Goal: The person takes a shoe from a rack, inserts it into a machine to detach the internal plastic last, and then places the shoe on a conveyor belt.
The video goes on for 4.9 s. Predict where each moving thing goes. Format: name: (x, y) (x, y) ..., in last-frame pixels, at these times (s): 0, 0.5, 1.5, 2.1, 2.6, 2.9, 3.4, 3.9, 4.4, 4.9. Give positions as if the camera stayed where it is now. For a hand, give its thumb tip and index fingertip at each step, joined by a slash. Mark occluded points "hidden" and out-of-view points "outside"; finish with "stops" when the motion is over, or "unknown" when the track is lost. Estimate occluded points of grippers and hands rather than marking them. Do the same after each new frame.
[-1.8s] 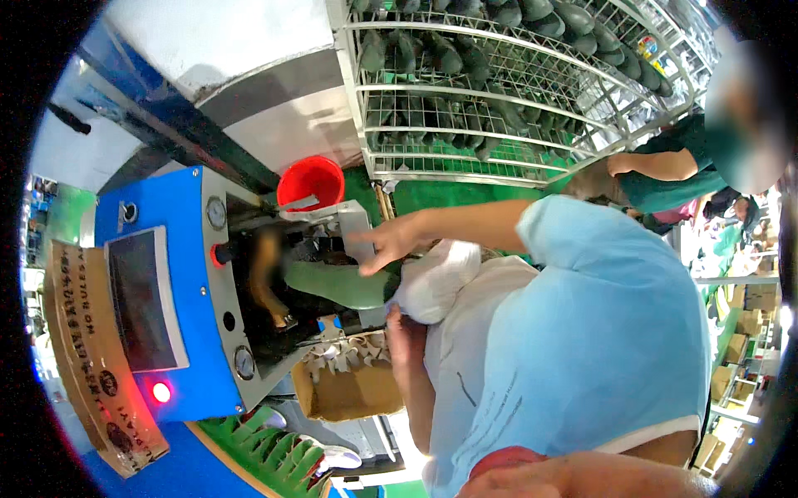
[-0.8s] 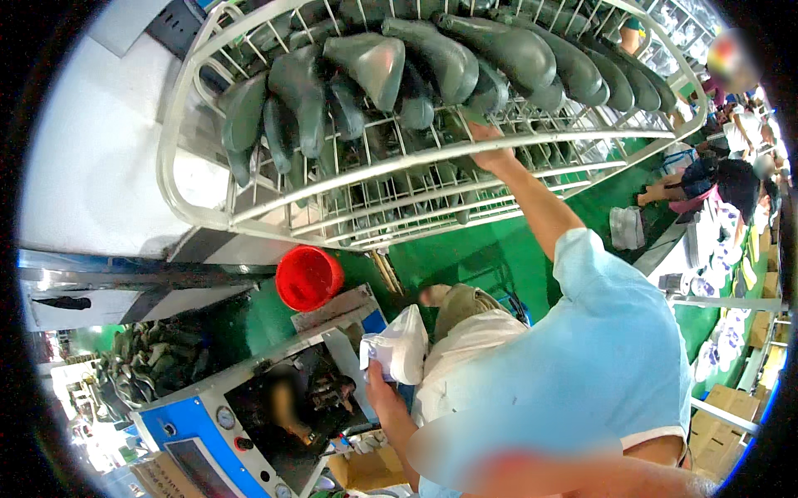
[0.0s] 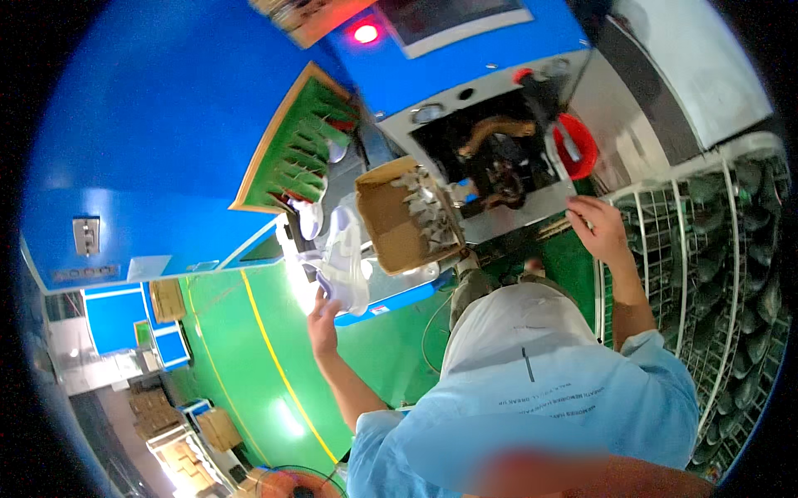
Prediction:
white and lavender sneaker: (343, 261) (336, 297) stops
white and lavender sneaker: (309, 215) (309, 215) (361, 227) (515, 252) (552, 262) (549, 249) (550, 194) (535, 192) (545, 235) (554, 213)
dark green plastic shoe last: hidden hidden hidden hidden (520, 251) hidden hidden hidden (501, 215) hidden
left hand: (336, 302)/(338, 302) (317, 256)/(325, 258) (339, 255)/(350, 230) (497, 261)/(494, 257) (491, 227)/(503, 232) (497, 223)/(498, 220) (508, 223)/(506, 218) (476, 221)/(477, 223) (509, 248)/(502, 248) (519, 239)/(521, 240)
right hand: (572, 214)/(570, 202) (396, 132)/(398, 95) (374, 253)/(359, 182) (530, 221)/(509, 230) (562, 242)/(547, 206) (547, 239)/(541, 185) (528, 175)/(538, 129) (509, 179)/(499, 128) (541, 214)/(530, 189) (543, 195)/(557, 153)

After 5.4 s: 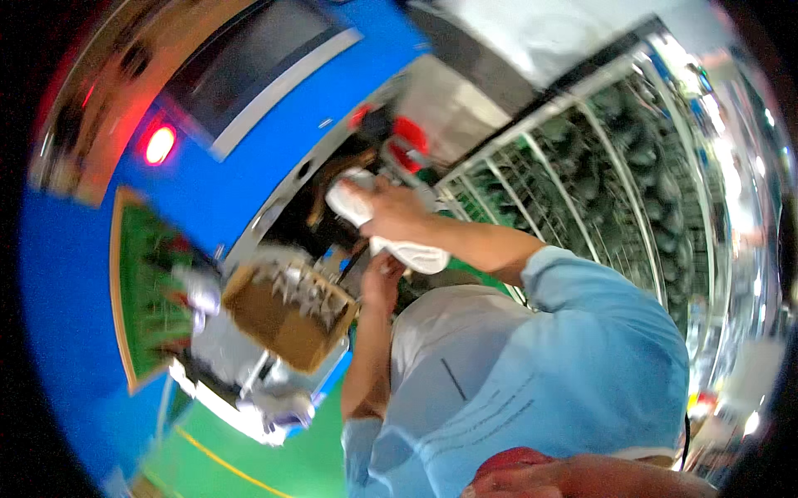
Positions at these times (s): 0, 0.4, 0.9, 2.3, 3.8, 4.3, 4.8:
white and lavender sneaker: (282, 408) (282, 408) (282, 408) hidden (332, 433) outside hidden
white and lavender sneaker: (384, 224) (376, 211) (424, 265) (466, 257) (334, 457) outside hidden
dark green plastic shoe last: hidden hidden (377, 209) (629, 259) hidden hidden hidden
left hand: (382, 252)/(390, 248) (348, 298)/(360, 295) (361, 260)/(394, 260) (450, 254)/(446, 255) (360, 449)/(357, 455) (490, 494)/(496, 489) (270, 345)/(256, 346)
right hand: (368, 230)/(345, 184) (358, 226)/(341, 184) (418, 295)/(402, 264) (620, 260)/(632, 267) (396, 247)/(377, 227) (380, 287)/(359, 276) (250, 196)/(223, 168)

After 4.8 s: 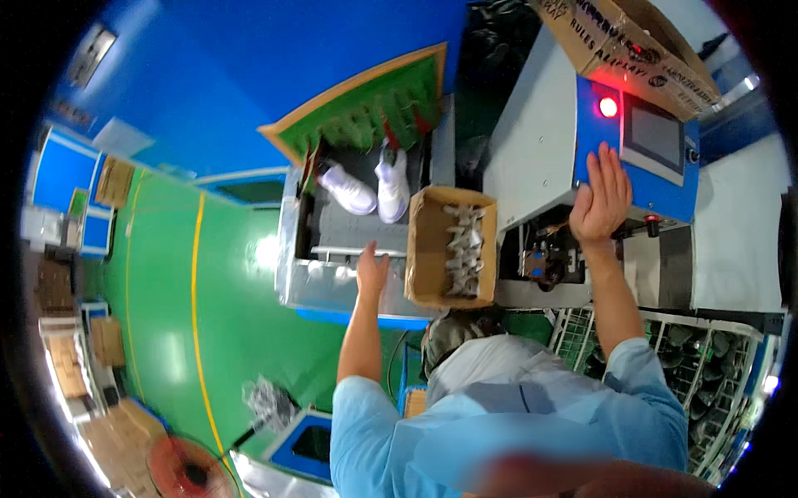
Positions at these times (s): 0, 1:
white and lavender sneaker: (391, 187) (444, 262)
left hand: (384, 255)/(372, 244) (423, 270)/(431, 256)
right hand: (588, 181)/(592, 152) (517, 292)/(557, 233)

